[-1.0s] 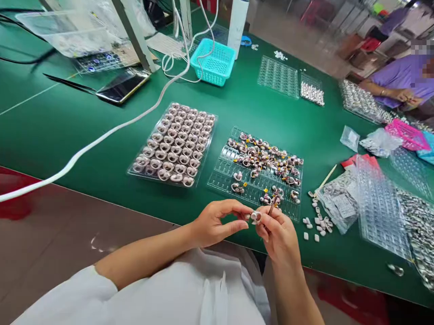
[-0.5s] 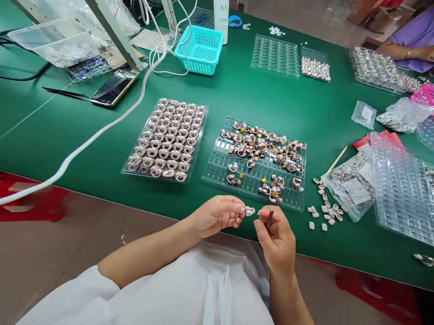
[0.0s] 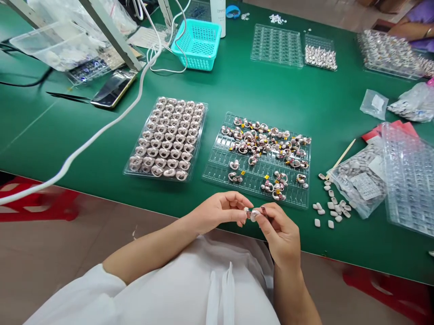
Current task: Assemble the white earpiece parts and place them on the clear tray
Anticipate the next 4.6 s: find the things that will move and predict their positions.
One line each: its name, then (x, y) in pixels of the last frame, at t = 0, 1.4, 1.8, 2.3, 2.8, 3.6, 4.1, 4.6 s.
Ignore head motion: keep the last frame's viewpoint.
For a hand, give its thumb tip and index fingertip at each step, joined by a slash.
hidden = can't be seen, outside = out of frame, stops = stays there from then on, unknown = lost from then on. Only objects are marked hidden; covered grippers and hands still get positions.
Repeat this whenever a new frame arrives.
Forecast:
white earpiece: (253, 214) (254, 214) (252, 213) (251, 213) (243, 226) (245, 221) (217, 221) (137, 169)
dark metal tweezers: (266, 215) (267, 223) (266, 224) (265, 230) (265, 238) (266, 232) (239, 232) (241, 228)
left hand: (249, 214)/(250, 208) (254, 218)/(256, 213) (251, 216)/(257, 214) (252, 217)/(255, 214) (245, 236)/(245, 218) (248, 228)/(246, 215) (216, 230)/(226, 221) (132, 175)/(140, 173)
right hand: (257, 218)/(255, 217) (256, 220)/(255, 215) (254, 219)/(252, 212) (253, 221)/(251, 212) (251, 230)/(241, 225) (250, 224)/(243, 218) (228, 230)/(226, 220) (227, 226)/(223, 220)

